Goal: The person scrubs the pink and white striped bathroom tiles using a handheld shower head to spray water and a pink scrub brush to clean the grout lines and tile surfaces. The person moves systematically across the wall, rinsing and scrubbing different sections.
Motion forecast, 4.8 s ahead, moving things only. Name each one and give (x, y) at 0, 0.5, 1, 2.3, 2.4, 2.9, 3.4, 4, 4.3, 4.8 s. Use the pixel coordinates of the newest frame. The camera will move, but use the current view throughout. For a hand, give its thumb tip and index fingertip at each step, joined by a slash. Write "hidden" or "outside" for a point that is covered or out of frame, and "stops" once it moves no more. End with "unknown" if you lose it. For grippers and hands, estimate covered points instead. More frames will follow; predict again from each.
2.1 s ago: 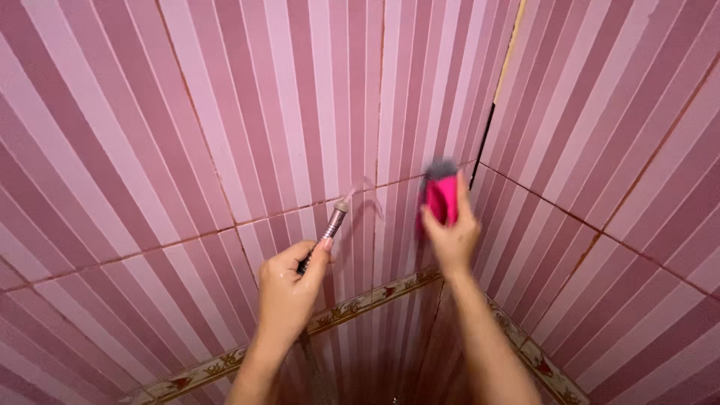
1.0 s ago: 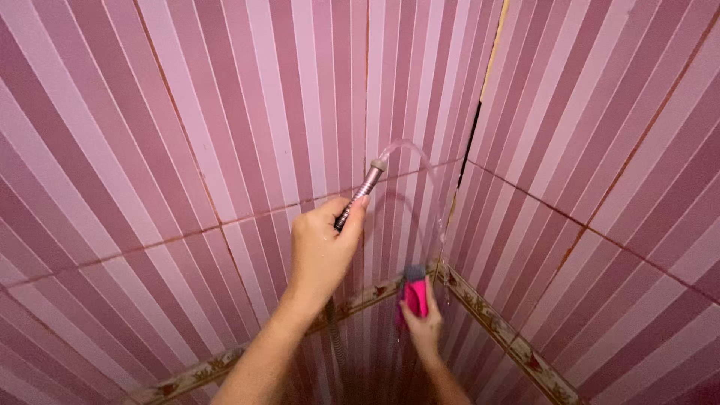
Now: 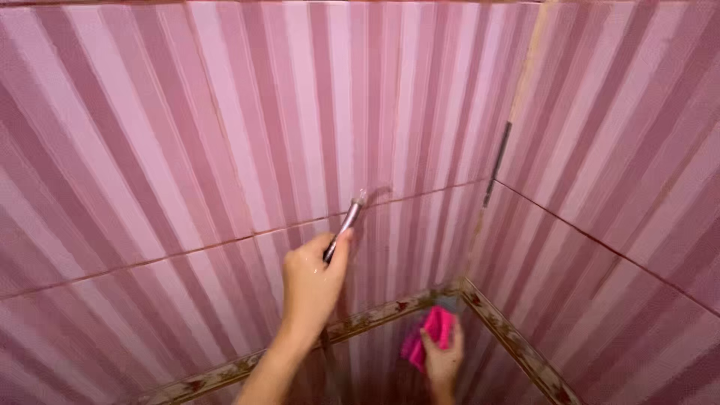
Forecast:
pink scrub brush with grey bristles: (433, 332) (334, 309) (215, 322) (28, 393) outside outside outside (49, 382) outside outside
metal shower nozzle on hose: (345, 226) (253, 303) (220, 334) (194, 364) (183, 374) (139, 336) (135, 340) (122, 361) (87, 349) (90, 365)
left hand: (346, 232)/(343, 254) (250, 324)/(266, 339) (224, 359)/(217, 355) outside/(47, 395) outside/(8, 397) outside outside (76, 383)/(75, 377) outside outside
right hand: (422, 329)/(456, 314) (323, 342)/(322, 319) (236, 381)/(236, 361) (193, 354)/(187, 389) (183, 366)/(179, 387) (121, 340)/(135, 343) (120, 343)/(146, 337) (108, 357)/(128, 356) (71, 342)/(91, 344) (69, 362)/(94, 362)

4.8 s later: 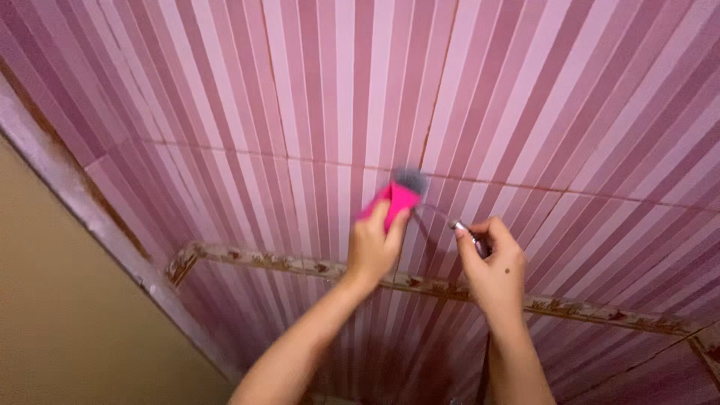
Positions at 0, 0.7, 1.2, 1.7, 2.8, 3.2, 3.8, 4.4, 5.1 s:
pink scrub brush with grey bristles: (396, 199) (387, 205) (355, 242) (334, 233) (284, 152) (276, 207) (267, 226) (242, 241) (211, 233)
metal shower nozzle on hose: (470, 237) (447, 248) (431, 256) (411, 246) (343, 206) (311, 207) (319, 215) (292, 144) (218, 96)
left hand: (404, 209)/(397, 207) (391, 215)/(385, 212) (361, 249)/(358, 244) (337, 241)/(339, 232) (284, 169)/(287, 166) (277, 213)/(282, 216) (267, 232)/(271, 229) (240, 244)/(245, 244) (207, 234)/(214, 230)
right hand: (460, 229)/(469, 236) (436, 240)/(444, 243) (423, 249)/(430, 252) (405, 242)/(411, 244) (335, 202)/(343, 205) (305, 199)/(312, 203) (312, 207)/(320, 210) (283, 139)/(294, 143) (209, 93)/(224, 95)

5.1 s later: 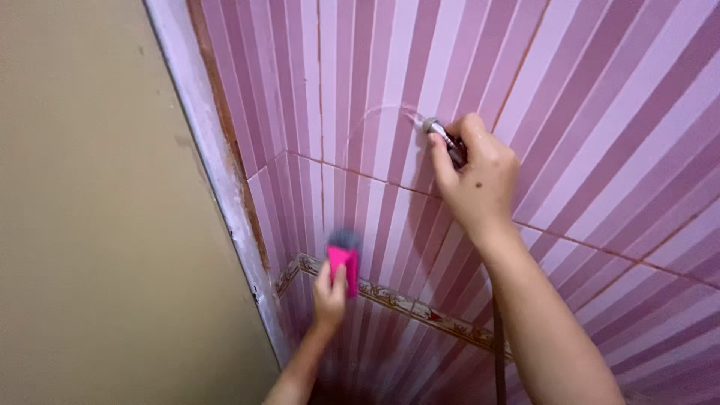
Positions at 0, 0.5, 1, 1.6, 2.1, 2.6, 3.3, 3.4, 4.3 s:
pink scrub brush with grey bristles: (343, 262) (322, 249) (297, 179) (306, 155) (300, 210) (312, 250) (326, 238) (334, 202) (390, 232)
metal shower nozzle on hose: (444, 139) (446, 141) (446, 141) (445, 142) (446, 143) (353, 104) (469, 165) (469, 163) (487, 172)
left hand: (341, 263)/(346, 258) (316, 248)/(323, 244) (291, 181)/(301, 184) (301, 157)/(308, 165) (294, 209)/(301, 212) (304, 249)/(313, 243) (323, 238)/(329, 237) (331, 203)/(338, 208) (389, 239)/(392, 242)
right hand: (436, 134)/(453, 140) (432, 135)/(455, 141) (432, 137)/(454, 142) (432, 136)/(452, 139) (434, 137)/(453, 139) (346, 103)/(360, 102) (455, 159)/(474, 160) (454, 160)/(474, 162) (471, 168)/(492, 171)

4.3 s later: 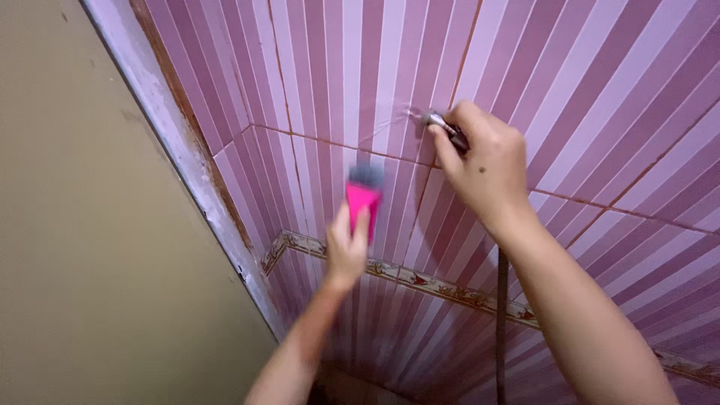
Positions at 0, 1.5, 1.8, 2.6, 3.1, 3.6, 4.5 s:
pink scrub brush with grey bristles: (363, 201) (409, 256) (419, 165) (415, 257) (497, 218) (453, 239) (341, 260)
metal shower nozzle on hose: (448, 129) (558, 201) (553, 197) (537, 196) (627, 231) (564, 283) (419, 284)
left hand: (362, 209)/(367, 211) (412, 261)/(416, 254) (421, 178)/(422, 181) (418, 262)/(417, 255) (511, 238)/(498, 238) (461, 255)/(450, 262) (340, 264)/(344, 262)
right hand: (431, 127)/(452, 128) (543, 192)/(562, 196) (540, 191)/(557, 194) (520, 190)/(539, 192) (616, 224)/(626, 221) (553, 277)/(560, 274) (410, 276)/(417, 278)

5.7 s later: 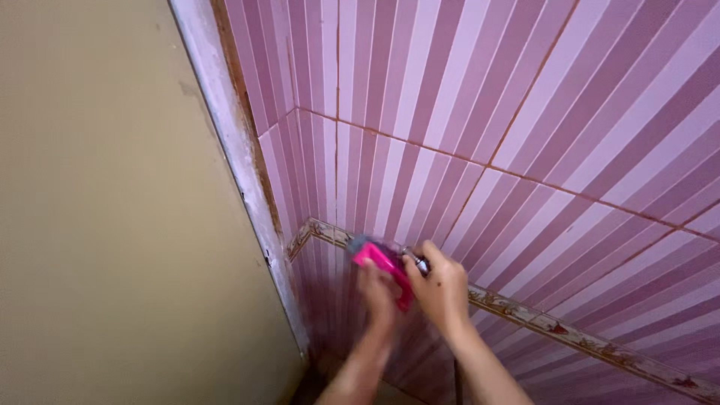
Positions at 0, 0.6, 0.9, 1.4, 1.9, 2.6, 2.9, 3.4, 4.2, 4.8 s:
pink scrub brush with grey bristles: (379, 266) (351, 248) (366, 258) (356, 255) (372, 270) (591, 325) (709, 345) outside outside (619, 220)
metal shower nozzle on hose: (417, 262) (425, 257) (421, 262) (429, 261) (481, 269) outside outside outside outside outside
left hand: (364, 261)/(379, 268) (337, 238)/(352, 250) (345, 246)/(358, 257) (335, 245)/(348, 256) (361, 263)/(371, 276) (603, 344)/(592, 336) outside/(706, 363) outside outside (623, 240)/(619, 250)
right hand: (405, 255)/(418, 253) (412, 253)/(424, 250) (408, 256)/(419, 256) (414, 255)/(428, 254) (468, 262)/(479, 258) outside outside outside outside outside

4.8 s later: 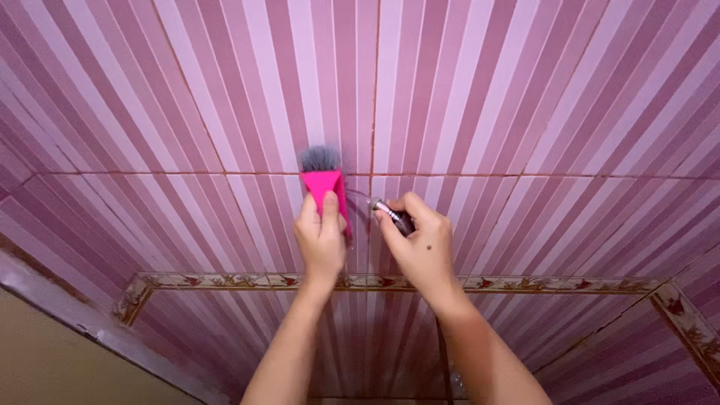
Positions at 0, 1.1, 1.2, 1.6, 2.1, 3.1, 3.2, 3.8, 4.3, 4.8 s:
pink scrub brush with grey bristles: (325, 189) (256, 225) (256, 225) (261, 221) (259, 222) (312, 230) (316, 244) (319, 260) (322, 261) (311, 251)
metal shower nozzle on hose: (393, 215) (397, 227) (397, 222) (362, 209) (366, 205) (424, 253) (430, 261) (403, 256) (384, 239) (415, 218)
left hand: (330, 203)/(339, 211) (309, 204)/(272, 205) (318, 204)/(272, 207) (307, 199)/(277, 204) (319, 202)/(281, 204) (311, 235)/(321, 246) (315, 247)/(325, 246) (319, 261)/(328, 259) (325, 261)/(331, 258) (315, 253)/(321, 251)
right hand: (381, 211)/(392, 210) (386, 222)/(393, 223) (386, 219)/(393, 219) (348, 208)/(358, 203) (353, 204)/(364, 199) (415, 251)/(420, 250) (421, 257)/(426, 256) (391, 253)/(397, 249) (374, 236)/(380, 234) (404, 212)/(411, 212)

